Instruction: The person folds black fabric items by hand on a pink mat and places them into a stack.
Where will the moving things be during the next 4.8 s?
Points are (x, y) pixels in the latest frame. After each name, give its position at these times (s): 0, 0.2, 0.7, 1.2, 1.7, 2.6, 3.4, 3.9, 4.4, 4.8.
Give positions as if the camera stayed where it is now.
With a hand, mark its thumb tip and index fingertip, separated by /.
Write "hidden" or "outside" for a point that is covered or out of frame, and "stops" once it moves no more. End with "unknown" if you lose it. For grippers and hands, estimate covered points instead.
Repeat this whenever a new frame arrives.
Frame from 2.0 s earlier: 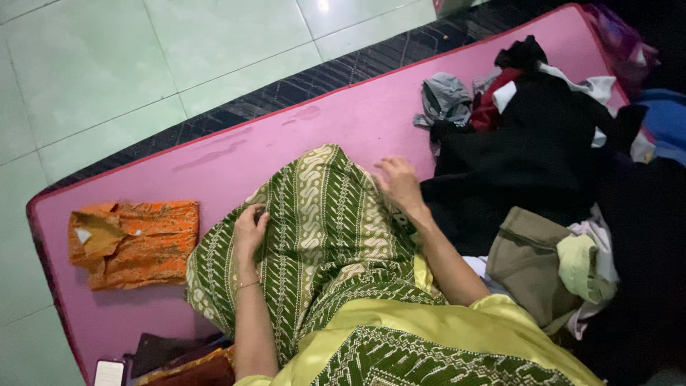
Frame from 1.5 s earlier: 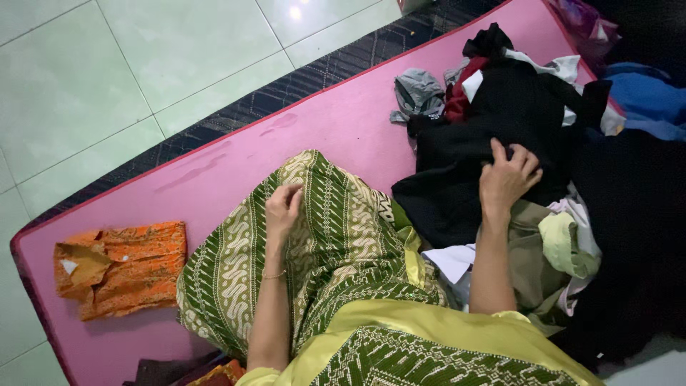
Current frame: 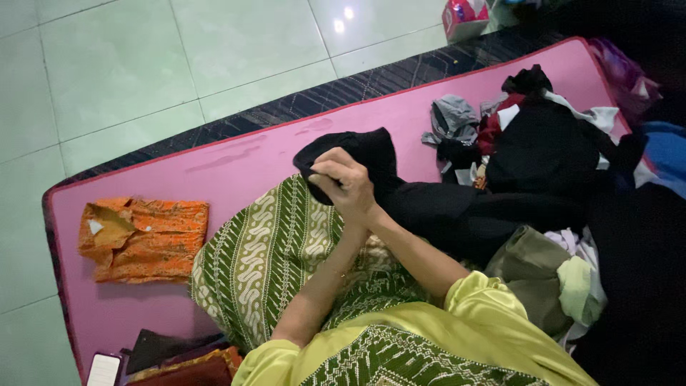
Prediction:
black garment with tan zipper: (429, 204) (402, 196) (322, 198) (330, 200) (332, 198) (303, 211) (265, 178) (280, 164) (285, 170) (284, 186)
pale pink garment: hidden hidden (407, 244) (406, 240) (446, 204) (534, 214) stops
left hand: (364, 181)/(378, 177) (310, 169)/(327, 163) (187, 198)/(194, 186) (287, 201)/(234, 186) (315, 203)/(306, 191) (213, 230)/(219, 198) (232, 219)/(262, 201) (291, 247)/(242, 220) (255, 239)/(252, 229) (255, 226)/(241, 220)
right hand: (310, 178)/(313, 171) (302, 196)/(300, 171) (377, 219)/(372, 179) (396, 224)/(411, 196) (474, 188)/(470, 174) (352, 211)/(344, 185) (285, 167)/(279, 143) (297, 206)/(291, 200) (346, 173)/(340, 168) (359, 173)/(356, 167)

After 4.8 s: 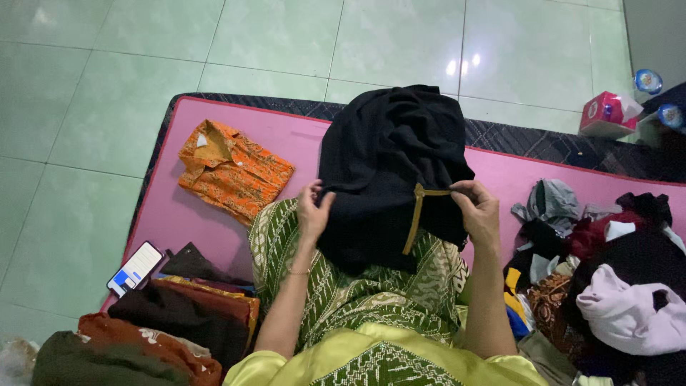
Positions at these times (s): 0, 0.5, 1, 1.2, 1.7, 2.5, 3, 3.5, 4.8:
black garment with tan zipper: (388, 172) (390, 169) (389, 163) (396, 162) (411, 171) (398, 176) (397, 166) (392, 160) (403, 175)
left hand: (333, 195)/(322, 185) (372, 210)/(375, 189) (379, 192)/(382, 189) (370, 178)/(375, 186) (382, 195)/(395, 196) (321, 179)/(311, 171) (374, 208)/(369, 227) (378, 196)/(365, 179) (382, 217)/(373, 186)
right hand: (453, 194)/(452, 187) (413, 209)/(413, 202) (466, 184)/(478, 163) (437, 192)/(447, 194) (410, 198)/(420, 191) (486, 193)/(488, 171) (401, 197)/(411, 171) (383, 185)/(381, 182) (394, 209)/(407, 188)

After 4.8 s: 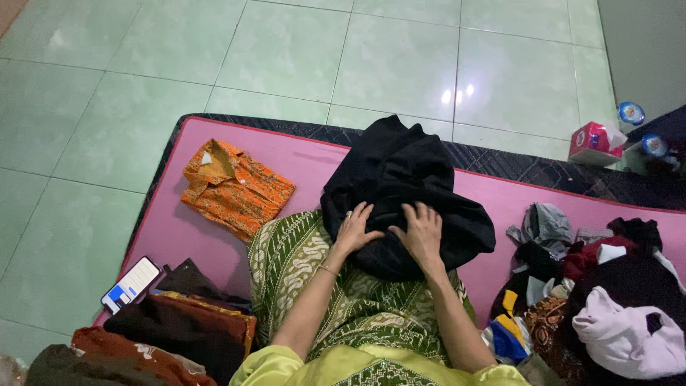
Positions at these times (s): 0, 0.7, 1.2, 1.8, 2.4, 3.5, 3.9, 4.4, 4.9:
black garment with tan zipper: (401, 193) (399, 195) (437, 217) (422, 205) (423, 204) (395, 197) (390, 213) (389, 211) (395, 197)
left hand: (380, 234)/(371, 203) (347, 208)/(350, 189) (272, 195)/(277, 194) (404, 243)/(407, 213) (369, 236)/(374, 224) (301, 210)/(307, 210) (302, 209)/(304, 212) (380, 219)/(371, 214) (254, 181)/(257, 182)
right hand: (392, 226)/(405, 206) (423, 220)/(422, 221) (577, 219)/(579, 218) (439, 217)/(447, 200) (514, 364)/(454, 322) (408, 209)/(413, 202) (433, 247)/(430, 235) (398, 207)/(406, 187) (546, 194)/(543, 193)

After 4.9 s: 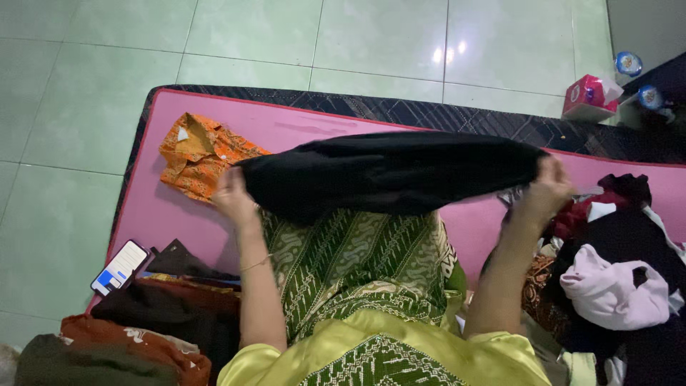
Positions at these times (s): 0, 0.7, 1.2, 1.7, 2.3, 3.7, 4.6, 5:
black garment with tan zipper: (386, 174) (380, 200) (380, 200) (384, 201) (403, 180) (394, 160) (374, 165) (376, 167)
left hand: (237, 165)/(240, 166) (342, 192)/(343, 180) (347, 209)/(338, 166) (335, 168)/(334, 165) (244, 139)/(258, 131) (291, 146)/(297, 141) (359, 203)/(357, 182) (336, 203)/(340, 192)
right hand: (542, 163)/(538, 162) (403, 182)/(405, 175) (389, 271)/(386, 265) (389, 210)/(402, 178) (513, 157)/(521, 138) (513, 119)/(518, 116) (390, 171)/(397, 163) (465, 145)/(463, 145)

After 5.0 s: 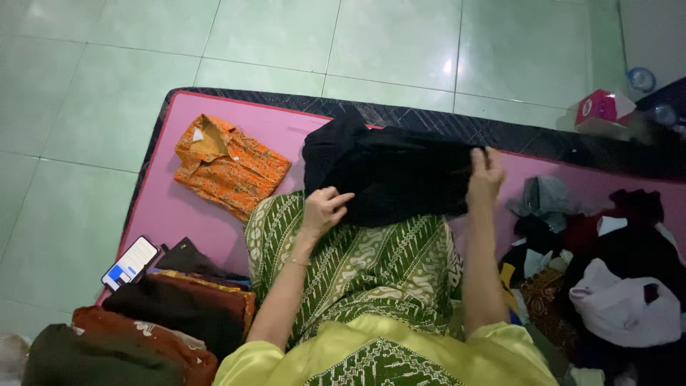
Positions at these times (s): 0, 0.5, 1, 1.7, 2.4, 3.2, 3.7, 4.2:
black garment with tan zipper: (386, 172) (387, 181) (381, 190) (383, 184) stops
left hand: (346, 207)/(350, 195) (251, 201)/(260, 193) (351, 221)/(339, 208) (401, 212)/(400, 208) (387, 203)/(380, 197) (378, 202)/(381, 203) (376, 200)/(372, 202) (369, 194)/(367, 197)
right hand: (476, 151)/(475, 150) (530, 155)/(533, 153) (461, 160)/(465, 156) (416, 199)/(417, 197) (394, 208)/(393, 202) (395, 210)/(392, 208) (386, 209)/(393, 207) (393, 209)/(396, 209)

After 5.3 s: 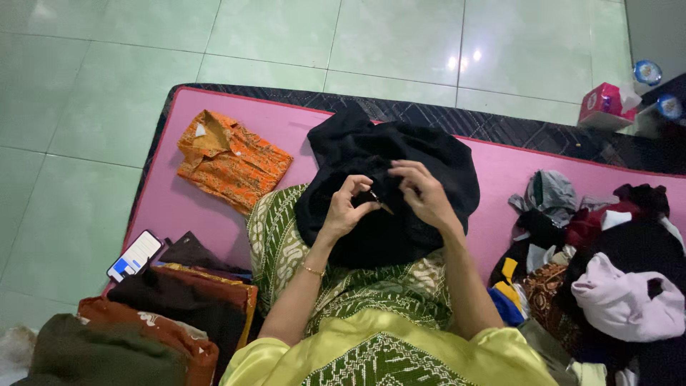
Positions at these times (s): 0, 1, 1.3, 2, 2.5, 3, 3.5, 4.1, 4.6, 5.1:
black garment with tan zipper: (386, 188) (385, 190) (385, 188) (384, 188) (387, 189) (386, 192) (382, 194) (358, 171) (366, 211) (364, 207)
left hand: (379, 205)/(369, 183) (361, 194)/(359, 195) (361, 191)/(362, 191) (365, 207)/(363, 198) (365, 203)/(363, 199) (341, 217)/(331, 215) (376, 198)/(365, 200) (204, 155)/(209, 138) (256, 219)/(239, 189) (255, 200)/(252, 185)
right hand: (405, 191)/(392, 175) (381, 197)/(376, 192) (373, 194)/(373, 185) (374, 200)/(374, 193) (373, 203)/(377, 196) (436, 182)/(458, 166) (441, 178)/(445, 178) (504, 177)/(513, 157) (479, 186)/(476, 188) (452, 175)/(455, 168)

